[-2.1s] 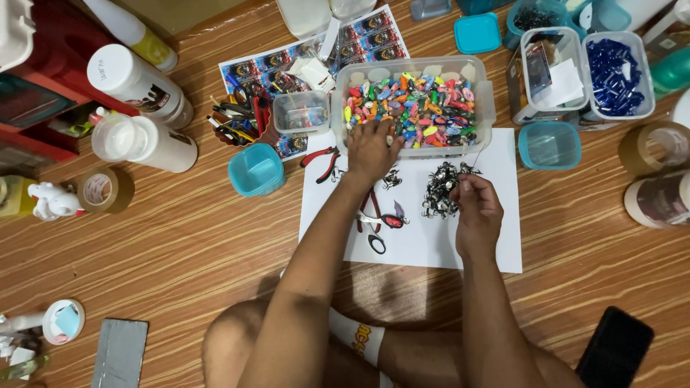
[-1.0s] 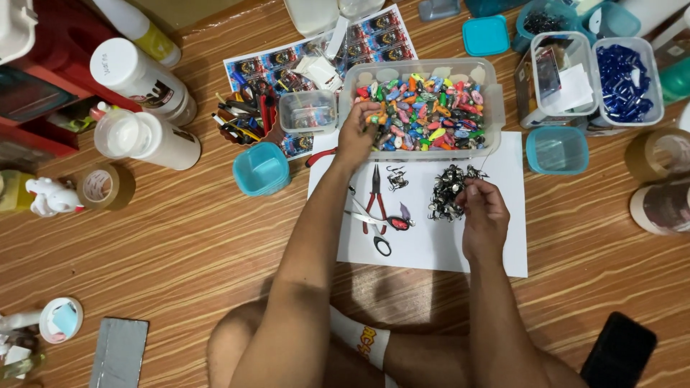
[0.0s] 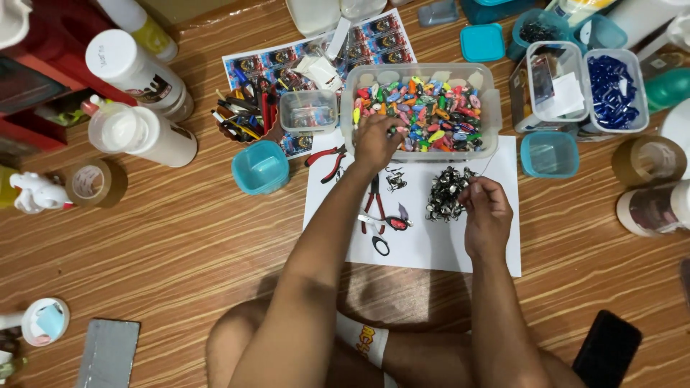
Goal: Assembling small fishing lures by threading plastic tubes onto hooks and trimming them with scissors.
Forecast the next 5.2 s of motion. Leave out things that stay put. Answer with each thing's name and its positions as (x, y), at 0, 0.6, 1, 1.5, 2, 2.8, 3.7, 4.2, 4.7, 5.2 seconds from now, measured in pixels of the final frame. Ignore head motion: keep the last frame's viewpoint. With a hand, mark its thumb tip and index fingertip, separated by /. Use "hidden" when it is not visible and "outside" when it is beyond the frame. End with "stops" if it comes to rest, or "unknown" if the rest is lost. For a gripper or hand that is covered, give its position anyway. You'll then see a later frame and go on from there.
pink soft lure body: hidden (403, 178) (415, 183) (418, 187) (422, 190) (438, 204) (433, 203) (437, 202) (432, 201) (436, 209)
metal hook with thin wire: (475, 182) (456, 187) (450, 195) (450, 196) (443, 198) (437, 209) (438, 209) (440, 207) (433, 207) (438, 216)
left hand: (401, 135)/(403, 127) (403, 195)/(401, 162) (410, 206)/(411, 164) (411, 210)/(415, 167) (416, 214)/(421, 171) (437, 221)/(435, 199) (435, 224)/(433, 195) (438, 228)/(433, 193) (432, 216)/(427, 193) (434, 230)/(430, 206)
right hand: (476, 185)/(472, 179) (459, 190)/(455, 184) (456, 196)/(450, 191) (457, 197)/(452, 192) (452, 201)/(448, 193) (442, 206)/(441, 203) (443, 205)/(444, 190) (446, 202)/(445, 191) (434, 206)/(437, 200) (445, 205)/(444, 209)

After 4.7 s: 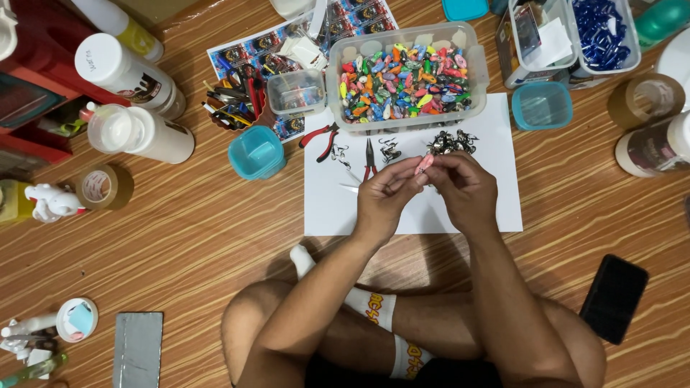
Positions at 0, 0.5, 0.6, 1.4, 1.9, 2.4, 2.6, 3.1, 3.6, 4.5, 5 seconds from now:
pink soft lure body: (425, 165) (429, 172) (431, 170) (418, 165) (416, 165) (405, 165) (403, 162) (378, 147) (364, 141) stops
black-handled scissors: (356, 190) (356, 190) (356, 190) (356, 190) (356, 190) (356, 190) (356, 190) (356, 190) (369, 199) (379, 194) (379, 194)
metal hook with thin wire: (427, 170) (432, 178) (432, 178) (422, 171) (419, 172) (422, 166) (420, 163) (394, 155) stops
left hand: (426, 179)/(420, 156) (429, 192)/(423, 169) (429, 191)/(424, 168) (412, 170)/(413, 147) (404, 166)/(412, 148) (395, 163)/(405, 142) (394, 160)/(403, 140) (364, 143)/(372, 133) (362, 145)/(360, 126) stops
right hand: (428, 170)/(430, 163) (438, 166)/(438, 171) (441, 165)/(438, 169) (432, 168)/(429, 160) (430, 170)/(425, 160) (438, 165)/(427, 158) (429, 162)/(422, 154) (409, 182)/(400, 170) (380, 214)/(386, 208) (397, 197)/(397, 182) (394, 192)/(395, 184)

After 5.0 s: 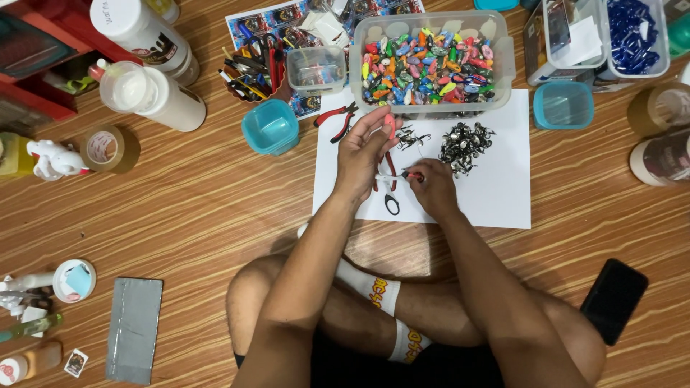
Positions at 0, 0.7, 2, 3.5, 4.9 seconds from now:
pink soft lure body: (389, 125) (390, 125) (393, 115) (398, 114) (388, 114)
black-handled scissors: (390, 182) (390, 182) (452, 165) (417, 176) (425, 185)
red lure with purple tail: (416, 176) hidden (424, 157) stops
left hand: (389, 129)/(387, 108) (389, 129)/(388, 108) (383, 115)/(388, 93) (388, 115)/(398, 94) (377, 111)/(387, 89)
right hand: (407, 181)/(409, 173) (419, 167)/(414, 163) (445, 179)/(445, 187) (413, 213)/(423, 224) (423, 220)/(427, 224)

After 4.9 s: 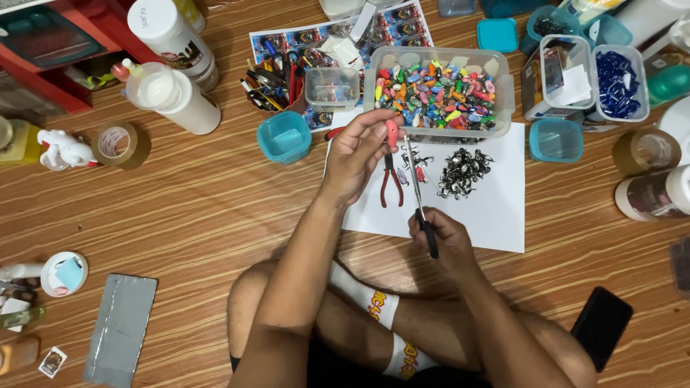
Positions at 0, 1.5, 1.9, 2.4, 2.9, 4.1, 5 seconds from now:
pink soft lure body: (391, 133) (405, 162) (407, 164) (407, 165) (406, 167) (415, 148) (423, 155)
black-handled scissors: (418, 202) (441, 176) (437, 179) (438, 179) (437, 181) (433, 196) (403, 205)
left hand: (382, 129)/(391, 111) (400, 155)/(402, 146) (403, 160)/(402, 146) (404, 162)/(402, 150) (405, 161)/(401, 150) (421, 157)/(413, 137) (431, 163)/(430, 148)
right hand: (416, 233)/(419, 238) (441, 217)/(464, 209) (434, 217)/(461, 208) (435, 215)/(461, 211) (434, 217)/(459, 215) (426, 212)/(443, 206) (401, 219)/(413, 208)

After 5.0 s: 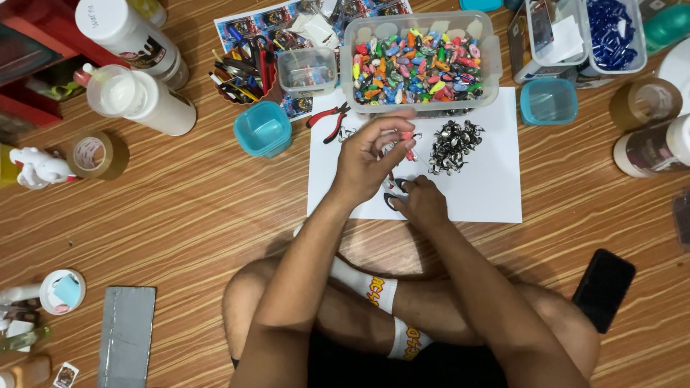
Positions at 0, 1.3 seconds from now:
pink soft lure body: (406, 136) (400, 117)
left hand: (416, 144)/(414, 127) (399, 125)/(397, 104)
right hand: (395, 201)/(406, 188) (445, 155)/(445, 151)

